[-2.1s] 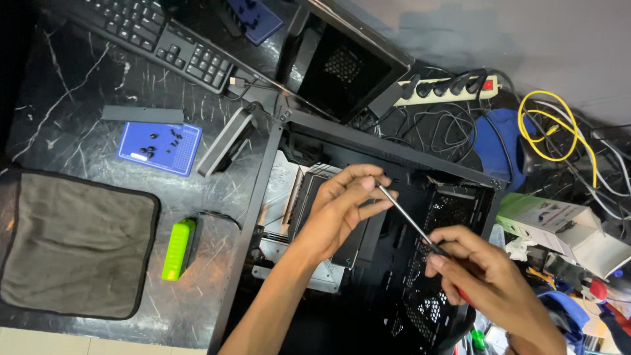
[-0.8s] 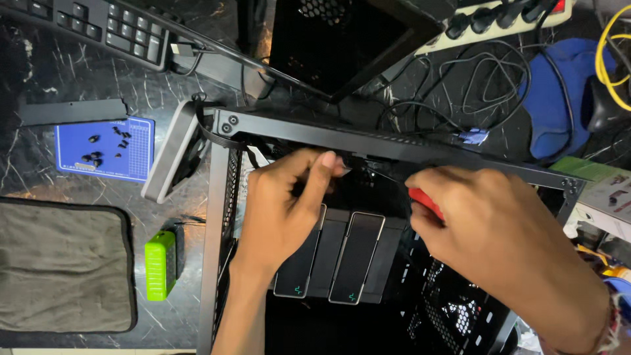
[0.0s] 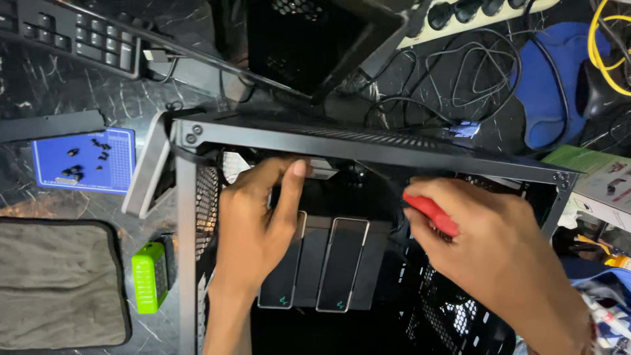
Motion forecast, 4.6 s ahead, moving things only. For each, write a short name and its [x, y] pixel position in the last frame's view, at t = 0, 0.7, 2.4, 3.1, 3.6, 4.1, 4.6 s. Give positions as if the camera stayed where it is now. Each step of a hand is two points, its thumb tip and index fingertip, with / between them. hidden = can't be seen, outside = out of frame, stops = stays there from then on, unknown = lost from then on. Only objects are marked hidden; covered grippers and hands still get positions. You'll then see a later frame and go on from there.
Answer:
red-handled screwdriver: [406, 197] [408, 189] [451, 200] [459, 200] [452, 201] [445, 195] [425, 207]
left hand: [297, 169]/[305, 173] [312, 167]/[325, 136] [323, 183]/[322, 198] [320, 171]/[319, 179] [326, 168]/[336, 166] [322, 186]/[340, 171] [321, 185]/[341, 186]
right hand: [414, 213]/[411, 197] [405, 200]/[429, 185] [452, 199]/[473, 194] [457, 202]/[474, 199] [454, 201]/[477, 196] [443, 204]/[474, 195] [426, 215]/[457, 210]

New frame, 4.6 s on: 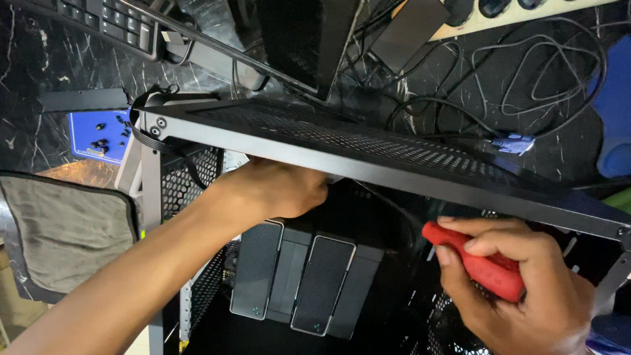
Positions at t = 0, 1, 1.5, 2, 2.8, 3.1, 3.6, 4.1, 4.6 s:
red-handled screwdriver: [432, 233] [428, 227] [420, 224] [422, 225] [466, 256] outside outside outside outside
left hand: [319, 188]/[347, 190] [332, 180]/[346, 185] [335, 181]/[343, 185] [340, 178]/[341, 183] [363, 191]/[352, 203] [442, 353]/[398, 346] outside outside outside
right hand: [432, 242]/[471, 244] [428, 249]/[450, 246] [420, 253]/[443, 245] [425, 250]/[447, 248] [455, 264]/[521, 278] [510, 322]/[583, 326] outside outside outside

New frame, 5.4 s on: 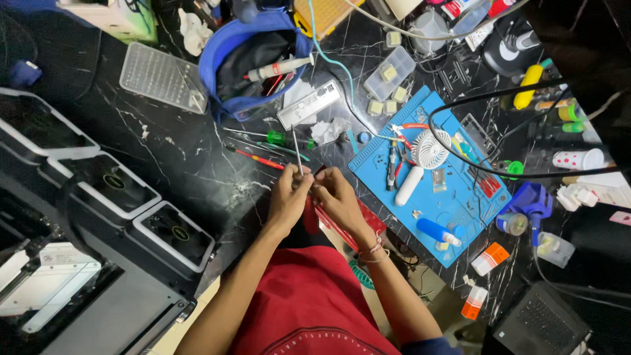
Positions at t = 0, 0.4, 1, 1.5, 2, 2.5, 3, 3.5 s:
red-handled screwdriver: [303, 182] [331, 185] [365, 169] [374, 164] [371, 161] [378, 162] [362, 154] [192, 171]
black and red pliers: [393, 166] [393, 166] [400, 165] [401, 174] [406, 169] [409, 173] [391, 177] [249, 179]
left hand: [310, 175]/[308, 173] [350, 181]/[344, 182] [382, 168]/[380, 168] [396, 154]/[387, 153] [386, 157]/[384, 154] [396, 159]/[391, 155] [381, 144]/[380, 148] [210, 153]/[213, 150]
right hand: [317, 187]/[314, 179] [385, 175]/[390, 166] [404, 171]/[403, 164] [398, 171]/[403, 166] [410, 169]/[404, 165] [413, 173]/[401, 174] [396, 177]/[381, 180] [245, 176]/[241, 185]

